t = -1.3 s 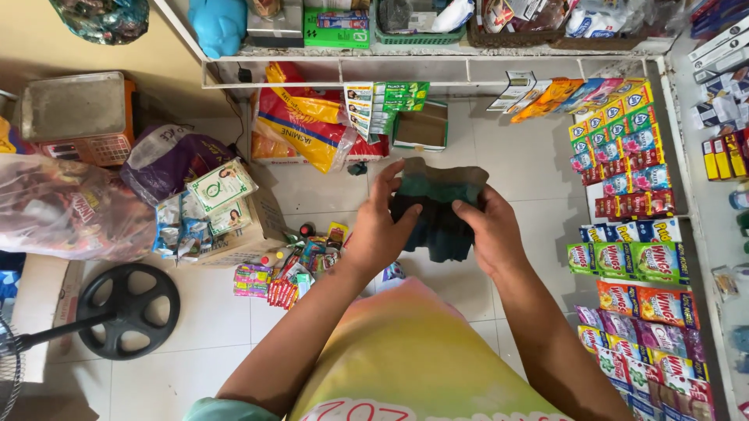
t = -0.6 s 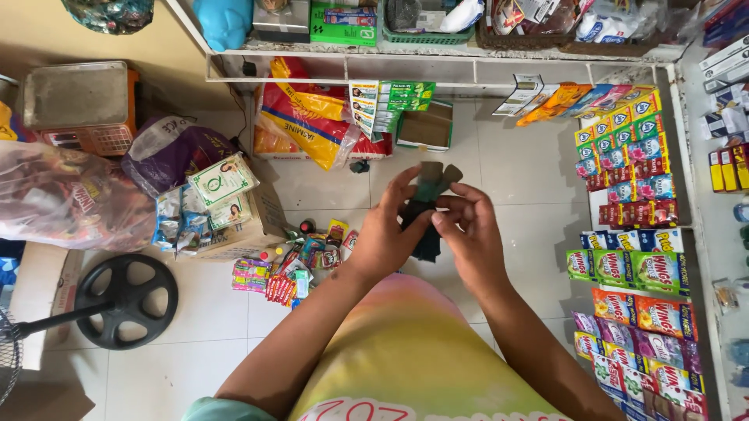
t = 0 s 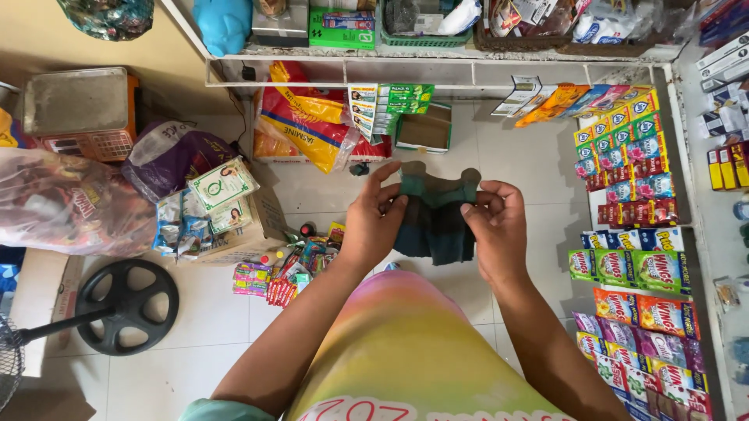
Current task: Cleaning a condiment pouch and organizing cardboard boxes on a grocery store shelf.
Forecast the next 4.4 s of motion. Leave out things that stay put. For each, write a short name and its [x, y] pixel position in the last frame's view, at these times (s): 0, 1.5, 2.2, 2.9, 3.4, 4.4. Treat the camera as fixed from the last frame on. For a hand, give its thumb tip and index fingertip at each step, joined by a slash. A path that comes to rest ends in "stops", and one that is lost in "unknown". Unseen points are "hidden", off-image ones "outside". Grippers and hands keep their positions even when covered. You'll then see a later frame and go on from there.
dark striped cleaning cloth: [435, 214] [449, 229] [444, 216] [428, 212] [412, 212] [437, 227]
left hand: [403, 201]/[397, 163] [417, 240]/[424, 225] [408, 194]/[415, 180] [406, 207]/[402, 189] [402, 201]/[396, 187] [420, 221]/[429, 189]
right hand: [466, 209]/[483, 185] [463, 228]/[456, 208] [479, 211]/[469, 183] [445, 214]/[466, 175] [420, 242]/[423, 212] [478, 204]/[466, 174]

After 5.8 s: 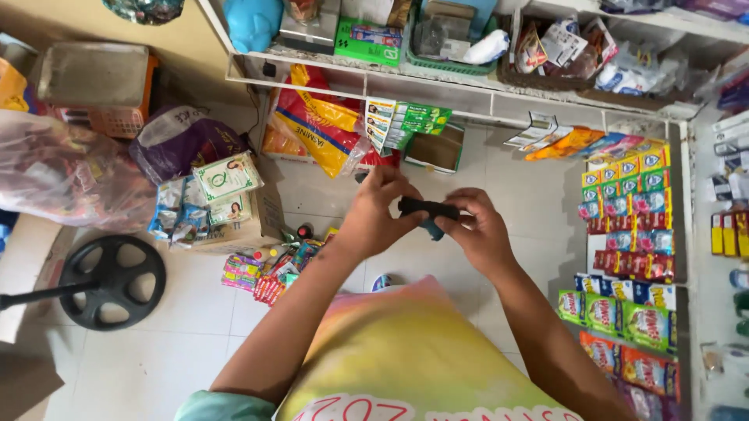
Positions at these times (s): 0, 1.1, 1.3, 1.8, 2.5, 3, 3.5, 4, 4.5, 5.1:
dark striped cleaning cloth: [429, 212] [390, 216] [386, 225] [353, 222] [336, 209] [341, 210] [340, 195] [336, 204] [366, 185] [506, 242]
green and white vinegar pouch: hidden hidden hidden hidden [271, 193] [271, 193] [303, 223] [307, 227] [312, 172] [503, 163]
left hand: [420, 213]/[415, 193] [396, 256]/[399, 229] [394, 263]/[398, 235] [361, 245]/[356, 224] [337, 226]/[337, 213] [317, 235]/[316, 232] [325, 234]/[324, 235] [329, 223]/[327, 219] [340, 173]/[336, 169] [425, 197]/[437, 187]
right hand: [442, 220]/[446, 206] [397, 217]/[384, 218] [397, 223]/[382, 228] [374, 203]/[349, 204] [346, 205]/[332, 211] [347, 203]/[337, 201] [346, 187]/[335, 184] [337, 201]/[328, 196] [361, 190]/[351, 178] [529, 239]/[505, 214]

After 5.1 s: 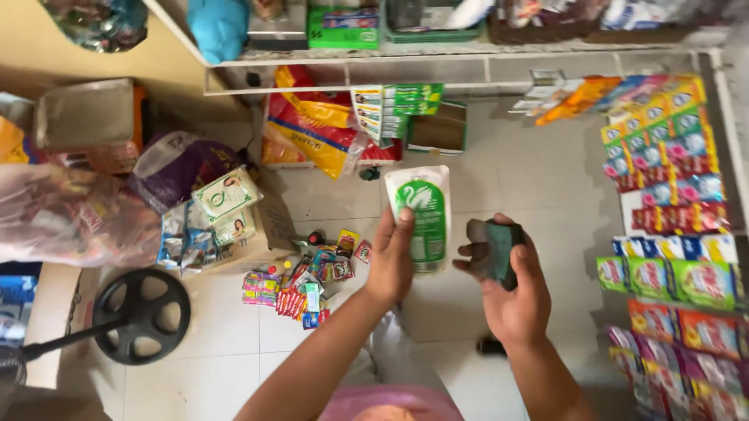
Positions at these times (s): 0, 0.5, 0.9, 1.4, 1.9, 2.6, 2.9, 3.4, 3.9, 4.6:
dark striped cleaning cloth: [496, 250] [414, 397] outside [509, 370] [604, 350] [460, 404] [550, 362] [480, 350] [457, 348] [501, 327]
green and white vinegar pouch: [421, 218] outside hidden outside outside outside hidden hidden hidden hidden
left hand: [404, 212]/[418, 198] [382, 312]/[417, 315] [357, 356]/[411, 354] [476, 275]/[511, 265] [554, 285]/[592, 283] [478, 284]/[518, 304] [488, 334]/[516, 350] [448, 318]/[478, 310] [436, 295]/[469, 304] [442, 314]/[478, 323]
right hand: [520, 246]/[493, 219] outside/[392, 393] outside/[388, 412] [508, 387]/[535, 358] [581, 354]/[644, 339] outside/[482, 386] [555, 377]/[585, 359] [482, 381]/[490, 352] [470, 380]/[461, 349] [502, 344]/[521, 325]

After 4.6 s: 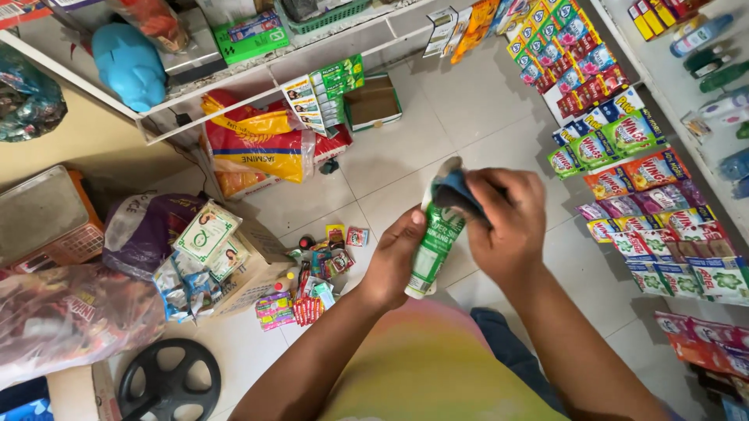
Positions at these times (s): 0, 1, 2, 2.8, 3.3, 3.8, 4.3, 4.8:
dark striped cleaning cloth: [456, 192] [454, 197] [418, 232] [407, 260] [411, 255] [462, 194] [466, 171] [439, 205]
green and white vinegar pouch: [438, 237] [431, 232] [417, 244] [442, 222] [442, 215] [444, 235] [450, 225] [433, 239]
left hand: [419, 213]/[448, 211] [413, 210]/[440, 210] [391, 204]/[426, 209] [413, 203]/[441, 208] [412, 197]/[454, 197] [433, 202]/[457, 214] [428, 197]/[455, 208] [416, 206]/[441, 204]
right hand: [463, 205]/[466, 181] [465, 215]/[456, 191] [451, 238]/[434, 226] [440, 269]/[424, 244] [441, 265]/[422, 248] [469, 208]/[473, 181] [476, 183]/[478, 153] [461, 217]/[450, 189]

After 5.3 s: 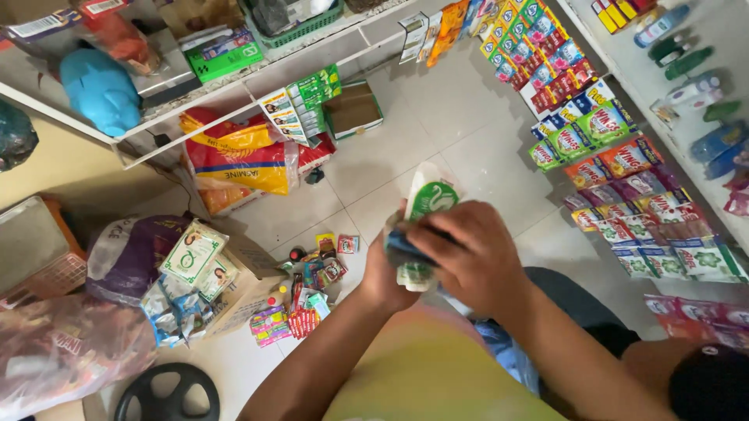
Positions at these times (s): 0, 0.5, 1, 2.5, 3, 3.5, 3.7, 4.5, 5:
dark striped cleaning cloth: [412, 246] [428, 274] [475, 250] outside outside outside [453, 404] [424, 412] [388, 405]
green and white vinegar pouch: [426, 216] [432, 225] [448, 270] outside outside outside [423, 396] [401, 349] [382, 341]
left hand: [396, 207]/[433, 209] [394, 207]/[437, 212] [431, 247]/[463, 234] outside outside [404, 420]/[433, 381] [398, 379]/[425, 343] [375, 336]/[413, 298] [335, 319]/[403, 319]
right hand: [431, 254]/[409, 230] [440, 288]/[418, 261] [474, 263]/[488, 239] outside outside outside [441, 411]/[464, 404] outside/[427, 413] [398, 407]/[372, 399]

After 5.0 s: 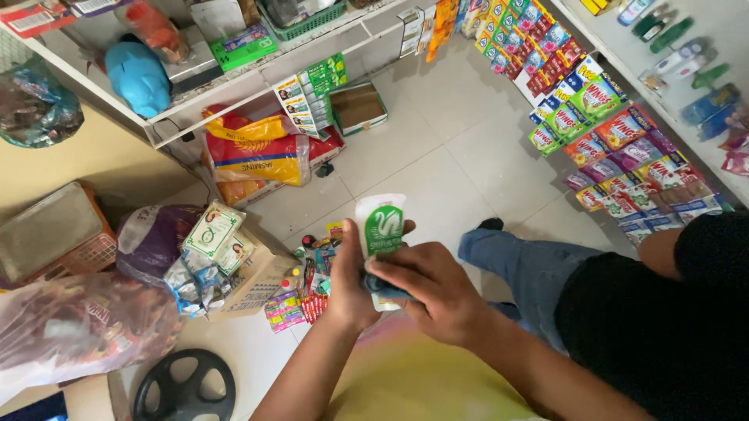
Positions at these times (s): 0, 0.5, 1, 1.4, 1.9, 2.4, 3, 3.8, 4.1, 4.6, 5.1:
dark striped cleaning cloth: [389, 281] [399, 247] [415, 245] [411, 270] [407, 266] [431, 272] [451, 295] [464, 239] [435, 290] [427, 295] [427, 281]
green and white vinegar pouch: [384, 242] [397, 282] [406, 272] [388, 278] [388, 219] [418, 228] [450, 239] [442, 277] [437, 235] [426, 237] [418, 232]
left hand: [342, 222]/[402, 224] [370, 253]/[405, 242] [377, 237]/[414, 229] [381, 265]/[403, 214] [372, 212]/[382, 162] [401, 191]/[431, 189] [441, 201]/[458, 224] [447, 231]/[461, 226] [425, 195]/[444, 206] [415, 196]/[435, 216] [404, 196]/[425, 215]
right hand: [399, 291]/[374, 267] [411, 262]/[384, 241] [423, 259]/[400, 236] [403, 279]/[395, 252] [397, 281]/[394, 236] [423, 285]/[430, 245] [454, 296]/[446, 280] [465, 256]/[464, 229] [445, 297]/[424, 285] [430, 304]/[412, 292] [439, 299]/[417, 274]

